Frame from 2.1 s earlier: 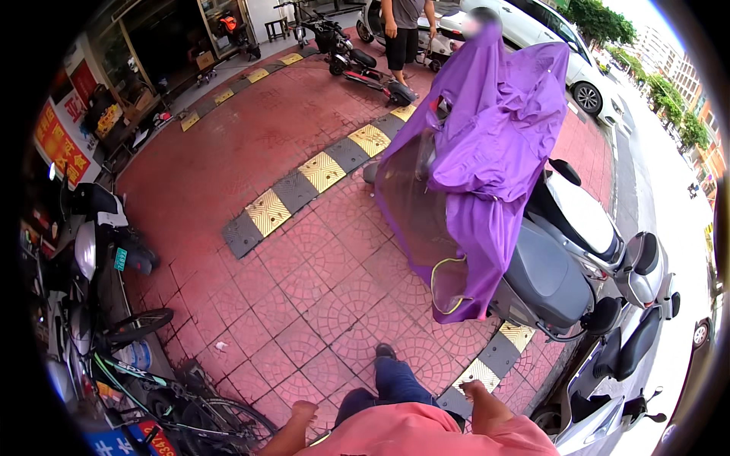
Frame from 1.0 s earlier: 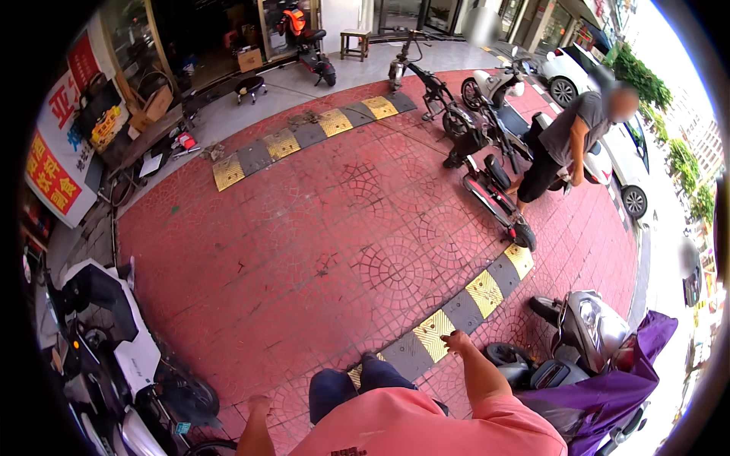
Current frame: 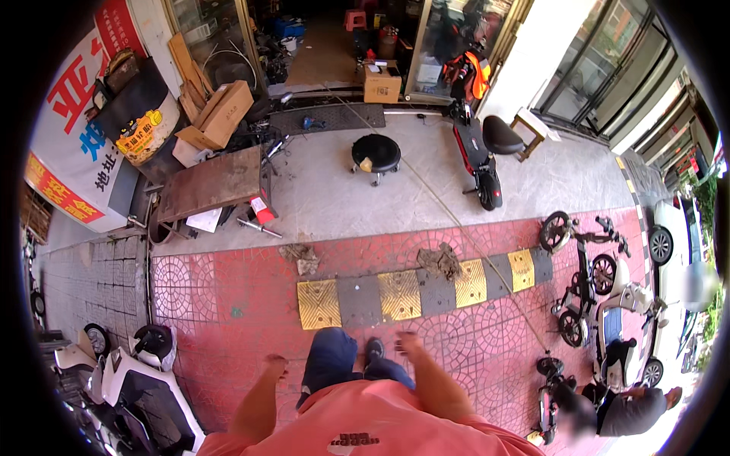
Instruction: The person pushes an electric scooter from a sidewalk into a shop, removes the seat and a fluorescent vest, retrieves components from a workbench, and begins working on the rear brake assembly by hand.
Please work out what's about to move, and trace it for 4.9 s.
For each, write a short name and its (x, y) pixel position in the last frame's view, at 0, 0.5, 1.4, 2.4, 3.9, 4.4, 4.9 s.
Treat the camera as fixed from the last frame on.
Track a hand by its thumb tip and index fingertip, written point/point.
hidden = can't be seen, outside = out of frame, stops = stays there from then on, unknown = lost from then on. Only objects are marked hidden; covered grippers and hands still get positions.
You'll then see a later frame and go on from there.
long beige air hose: (439, 203) (439, 203) (439, 203) (439, 203) (439, 203) (266, 42) (273, 23)
left hand: (284, 359)/(284, 360) (258, 191)/(259, 195) (269, 79)/(270, 80) (267, 37)/(263, 41) (209, 18)/(205, 18) unknown
right hand: (398, 333)/(399, 335) (426, 204)/(430, 212) (342, 44)/(342, 44) (307, 9)/(309, 11) (237, 35)/(235, 36) (256, 37)/(255, 39) (269, 22)/(271, 21)

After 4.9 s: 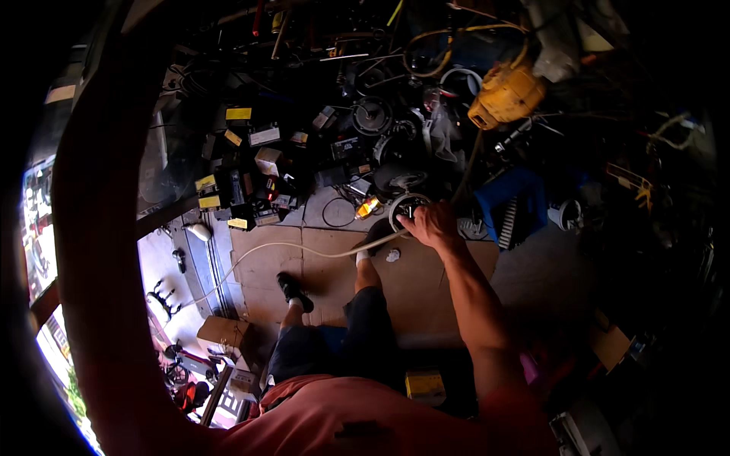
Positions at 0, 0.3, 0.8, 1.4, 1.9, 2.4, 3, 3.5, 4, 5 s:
black and red seated electric scooter with orange vest: (192, 374) (192, 374) (192, 374) (192, 374) (192, 374) (192, 374) (192, 374) (185, 374) (185, 379) (159, 362)
long beige air hose: (314, 251) (307, 300) (200, 310) (185, 305) (174, 308) stops
left hand: outside (300, 238)/(288, 216) (217, 368)/(221, 367) (266, 376)/(272, 378) (210, 363)/(213, 361) (183, 363)/(183, 362) (163, 383)/(166, 378) (172, 381)/(170, 379) (175, 389)/(174, 388) (165, 391)/(164, 391)
right hand: (401, 216)/(423, 220) (342, 298)/(372, 299) (310, 277)/(335, 266) (224, 274)/(235, 272) (136, 246)/(142, 240) (128, 271)/(131, 266) (100, 327)/(101, 323) (135, 357)/(135, 350) (158, 375)/(160, 369) (131, 345)/(128, 338)

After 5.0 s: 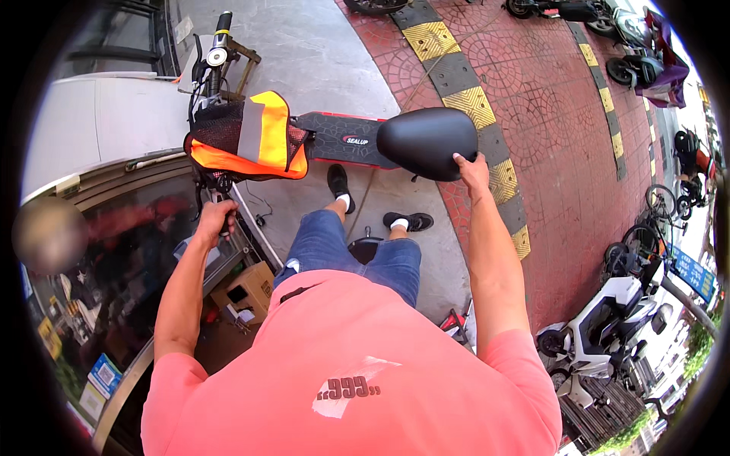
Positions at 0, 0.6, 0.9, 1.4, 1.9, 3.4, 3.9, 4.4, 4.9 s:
black and red seated electric scooter with orange vest: (340, 140) (443, 153) (472, 167) (503, 209) (541, 213) (546, 229) (501, 281) (462, 311) (429, 319)
left hand: (235, 203)/(232, 214) (375, 196)/(362, 206) (420, 241)/(408, 246) (484, 277)/(476, 268) (619, 242)/(620, 235) (550, 256)/(541, 255) (474, 327)/(468, 322) (416, 367)/(409, 361) (504, 315)/(506, 304)
right hand: (456, 154)/(473, 155) (436, 102)/(458, 98) (472, 119)/(489, 127) (561, 208)/(560, 202) (584, 250)/(585, 246) (574, 248)/(570, 247) (508, 338)/(506, 340) (438, 381)/(425, 402) (390, 407)/(388, 422)

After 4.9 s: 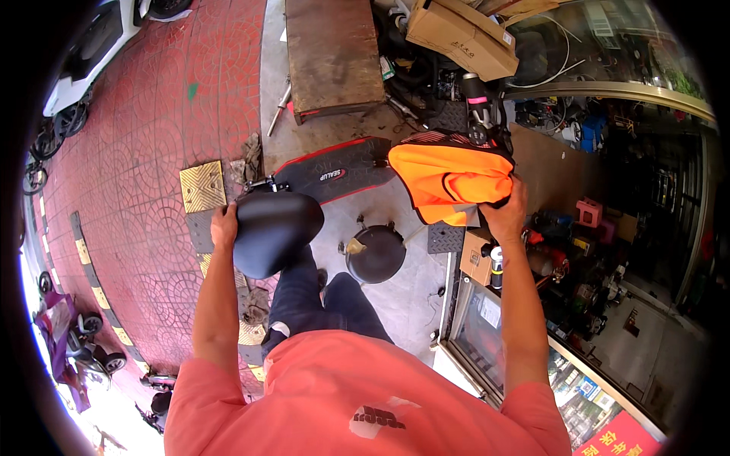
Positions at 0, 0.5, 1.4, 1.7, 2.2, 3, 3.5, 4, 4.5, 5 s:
black and red seated electric scooter with orange vest: (340, 171) (351, 130) (356, 134) (358, 131) (354, 135) (350, 138) (352, 121) (350, 27) (324, 20) (328, 29)
round black rolling stool: (374, 253) (381, 244) (361, 226) stops
left hand: (233, 201)/(229, 206) (242, 205)/(258, 209) (246, 228)/(259, 227) (244, 233)/(257, 232) (238, 244)/(252, 244) (238, 245)/(254, 239) (169, 251)/(200, 236) (145, 135)/(185, 127) (159, 69)/(186, 74) (141, 109)/(165, 113)
right hand: (483, 198)/(509, 173) (395, 218)/(396, 208) (456, 143)/(460, 141) (435, 159)/(434, 152) (430, 158)/(430, 152) (433, 160)/(429, 153) (442, 165)/(440, 160) (453, 96)/(454, 92) (436, 73)/(443, 68) (443, 73)/(445, 71)

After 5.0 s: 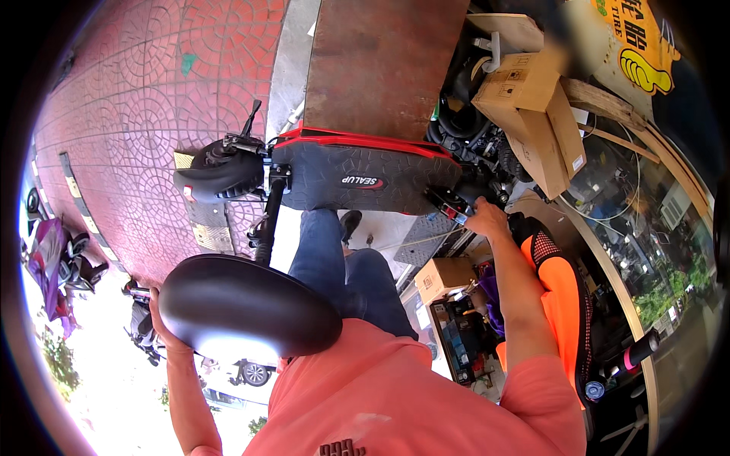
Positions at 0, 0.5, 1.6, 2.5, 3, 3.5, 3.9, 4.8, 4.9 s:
black and red seated electric scooter with orange vest: (363, 177) (361, 182) (364, 334) (363, 268) (363, 268) (363, 268) (363, 268) (364, 163) (362, 160)
left hand: (147, 293)/(170, 279) (151, 290)/(176, 276) (149, 243)/(165, 232) (333, 213)/(340, 213) (370, 241)/(368, 235) (343, 238)/(346, 234) (348, 254)/(342, 245) (254, 145)/(245, 132) (265, 134)/(254, 121)
right hand: (474, 220)/(481, 207) (474, 220)/(481, 207) (383, 261)/(395, 248) (338, 243)/(341, 231) (351, 255)/(356, 253) (352, 281)/(359, 271) (359, 284)/(367, 275) (392, 271)/(406, 265) (403, 267)/(417, 262)

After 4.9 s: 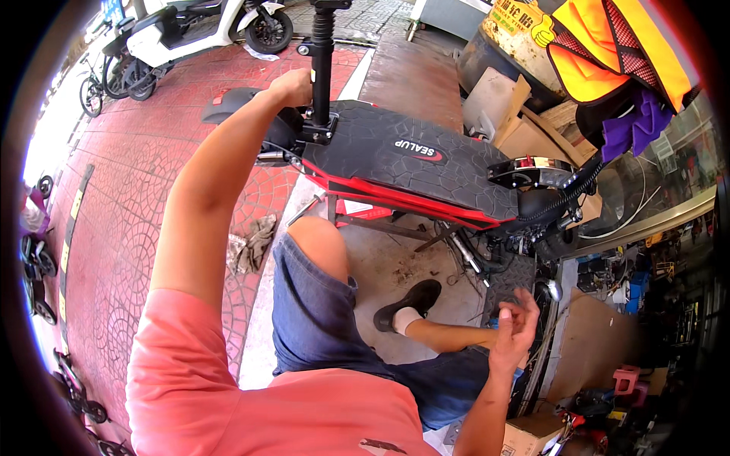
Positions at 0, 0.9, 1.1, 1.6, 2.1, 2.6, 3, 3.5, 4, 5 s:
black and red seated electric scooter with orange vest: (411, 160) (422, 148) (418, 147) (431, 151) (439, 163) (446, 180) (413, 154) (491, 197) (499, 209) (493, 204)
left hand: (323, 95)/(315, 91) (292, 103)/(281, 104) (292, 103)/(286, 90) (321, 127)/(324, 109) (322, 104)/(308, 103) (319, 95)/(303, 89) (302, 84)/(281, 80) (483, 204)/(486, 190) (513, 214)/(506, 206) (487, 193)/(483, 190)
right hand: (507, 311)/(524, 292) (615, 158)/(611, 155) (618, 157)/(615, 154) (617, 159)/(619, 159) (617, 148)/(615, 151) (623, 158)/(614, 164) (607, 135)/(589, 132) (553, 287)/(560, 288) (509, 328)/(510, 330) (495, 346)/(501, 354)

